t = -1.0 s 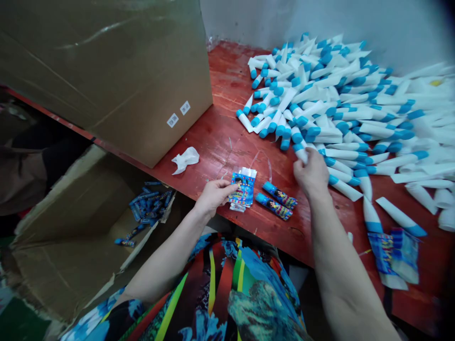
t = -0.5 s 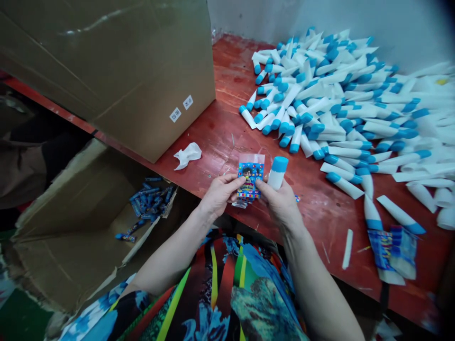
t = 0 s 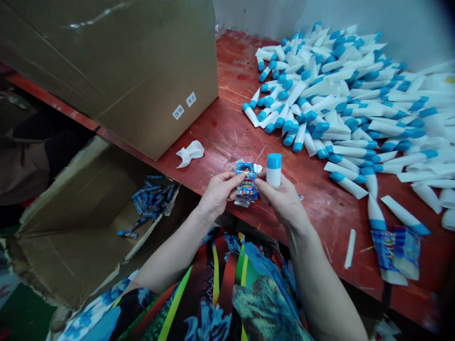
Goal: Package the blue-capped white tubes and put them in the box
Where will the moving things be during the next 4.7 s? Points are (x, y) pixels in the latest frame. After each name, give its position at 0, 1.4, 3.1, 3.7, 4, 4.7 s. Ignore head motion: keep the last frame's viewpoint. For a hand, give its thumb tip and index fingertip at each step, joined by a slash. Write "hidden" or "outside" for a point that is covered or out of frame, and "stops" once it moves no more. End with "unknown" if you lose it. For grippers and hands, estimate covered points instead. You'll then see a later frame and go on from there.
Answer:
white tube with blue cap: hidden (261, 196) (270, 198) (263, 196) (262, 195) (258, 195)
colorful blue printed sleeve: (246, 178) (246, 181) (248, 181) (248, 181) (246, 176) (253, 186)
left hand: (249, 173)/(242, 181) (243, 165)/(238, 182) (248, 171)/(239, 187) (249, 171)/(240, 186) (263, 178)/(254, 196) (259, 179)/(244, 164)

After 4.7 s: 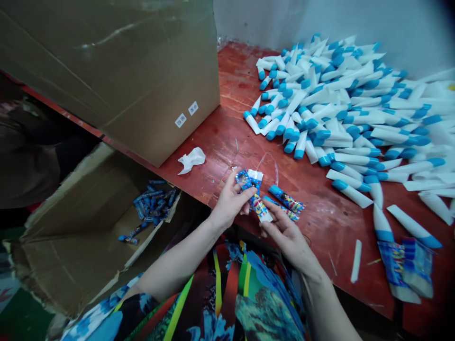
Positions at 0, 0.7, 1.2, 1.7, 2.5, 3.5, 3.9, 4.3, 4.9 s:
white tube with blue cap: (258, 204) (277, 195) (290, 191) stops
white tube with blue cap: (352, 193) (352, 193) (348, 189) (320, 191) (270, 192) (267, 191) (265, 204) (258, 206) (250, 209)
colorful blue printed sleeve: (253, 195) (279, 198) (293, 194) stops
left hand: (259, 188)/(245, 172) (257, 189)/(250, 187) (245, 184)/(239, 193) (242, 185)/(238, 192) (252, 185)/(244, 199) (251, 182)/(245, 197) (240, 176)/(235, 190) (239, 175)/(234, 190) (248, 182)/(242, 193)
right hand: (262, 218)/(260, 202) (284, 208)/(289, 203) (342, 188)/(339, 183) (302, 188)/(310, 183) (253, 189)/(260, 184) (252, 186)/(257, 183) (252, 199)/(259, 190) (249, 206)/(254, 190) (244, 203)/(245, 202)

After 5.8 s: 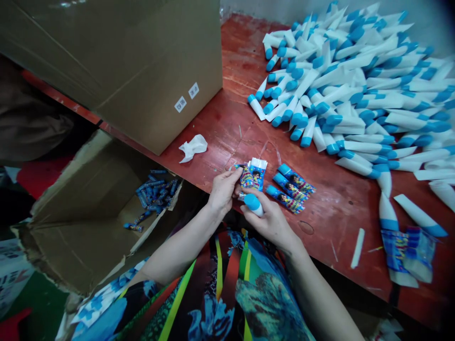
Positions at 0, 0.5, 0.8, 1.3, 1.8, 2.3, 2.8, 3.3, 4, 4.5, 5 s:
white tube with blue cap: (255, 206) (262, 197) (262, 195) (264, 191) (264, 196) (259, 188) (261, 186) (271, 183) (304, 171) stops
white tube with blue cap: (355, 167) (355, 167) (355, 167) (355, 167) (355, 167) (355, 167) (355, 167) (355, 167) (357, 167) (360, 166) (275, 181)
colorful blue printed sleeve: (247, 176) (248, 178) (248, 177) (248, 170) (256, 182) (259, 186) (263, 190) (274, 187) (307, 174) stops
colorful blue printed sleeve: hidden hidden hidden hidden hidden hidden hidden hidden (253, 180) (252, 178) (254, 170)
left hand: (244, 166)/(239, 181) (244, 165)/(240, 181) (245, 165)/(241, 181) (264, 173)/(254, 192) (270, 181)/(263, 191) (266, 177)/(257, 174) (267, 177)/(259, 179) (260, 175)/(252, 171) (249, 180)/(243, 187) (248, 181)/(242, 187) (246, 174)/(245, 186)
right hand: (243, 208)/(240, 191) (255, 198)/(258, 180) (254, 196)/(259, 177) (255, 190)/(257, 178) (267, 196)/(266, 187) (261, 204)/(264, 195) (264, 203)/(268, 194) (282, 195)/(283, 189) (347, 165)/(349, 156) (348, 165)/(344, 163) (258, 180)/(266, 178)

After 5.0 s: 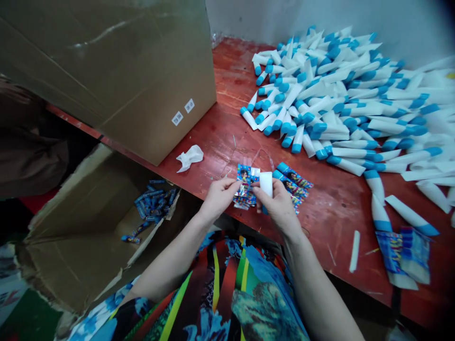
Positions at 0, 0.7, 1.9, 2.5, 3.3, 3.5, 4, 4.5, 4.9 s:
white tube with blue cap: (266, 187) (263, 185) (267, 188) (247, 204) (248, 195) (250, 196) (251, 192) stops
colorful blue printed sleeve: (247, 177) (247, 183) (239, 182) (237, 181) (236, 177) (238, 175) (250, 181) (248, 192) (250, 194)
left hand: (240, 181)/(240, 192) (249, 176)/(243, 193) (235, 169)/(232, 183) (236, 168)/(232, 182) (240, 171)/(237, 187) (252, 179)/(244, 194) (263, 191)/(256, 198) (258, 188)/(252, 190) (263, 191)/(256, 198)
right hand: (251, 186)/(259, 184) (248, 183)/(258, 177) (270, 192)/(270, 187) (242, 207)/(240, 190) (245, 200)/(243, 179) (246, 198)/(246, 182) (244, 204)/(254, 200) (254, 205)/(257, 192) (255, 203)/(258, 202)

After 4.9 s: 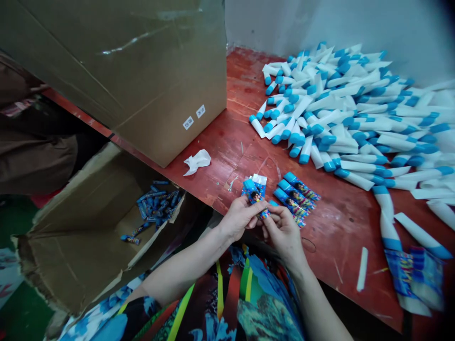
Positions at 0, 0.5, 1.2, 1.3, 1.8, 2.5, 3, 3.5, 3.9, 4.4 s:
white tube with blue cap: (257, 200) (307, 183) stops
white tube with blue cap: (354, 179) (354, 179) (341, 187) (292, 193) (277, 194) (261, 209) (260, 208) (261, 208) (266, 210) (259, 202)
colorful blue printed sleeve: (259, 203) (310, 186) stops
colorful blue printed sleeve: hidden (255, 195) (252, 187) (257, 188) (254, 190) (249, 191) (248, 189) (247, 187) (256, 196) (261, 205)
left hand: (271, 201)/(263, 207) (255, 198)/(245, 199) (254, 189)/(249, 195) (261, 189)/(255, 197) (259, 185)/(252, 200) (249, 177)/(243, 191) (249, 178)/(244, 193) (262, 189)/(253, 207) (272, 200)/(263, 209) (267, 198)/(260, 208)
right hand: (263, 212)/(265, 211) (333, 197)/(325, 189) (329, 181)/(332, 176) (276, 193)/(285, 185) (259, 193)/(265, 187) (254, 213)/(256, 194) (254, 209)/(254, 193) (253, 207)/(258, 196) (263, 213)/(264, 200) (261, 219)/(264, 209)

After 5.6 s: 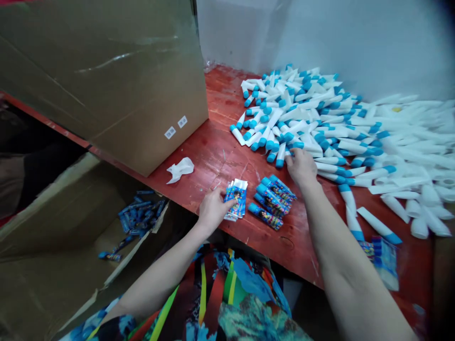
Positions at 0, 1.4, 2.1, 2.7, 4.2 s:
white tube with blue cap: (297, 152) (250, 198) (252, 201) (253, 209) (241, 217)
left hand: (234, 202)/(226, 200) (234, 197)/(230, 204) (237, 196)/(231, 210) (228, 189)/(222, 204) (238, 199)/(234, 214)
right hand: (288, 157)/(287, 154) (234, 202)/(244, 192) (236, 201)/(244, 195) (240, 206)/(244, 201) (233, 216)/(236, 204)

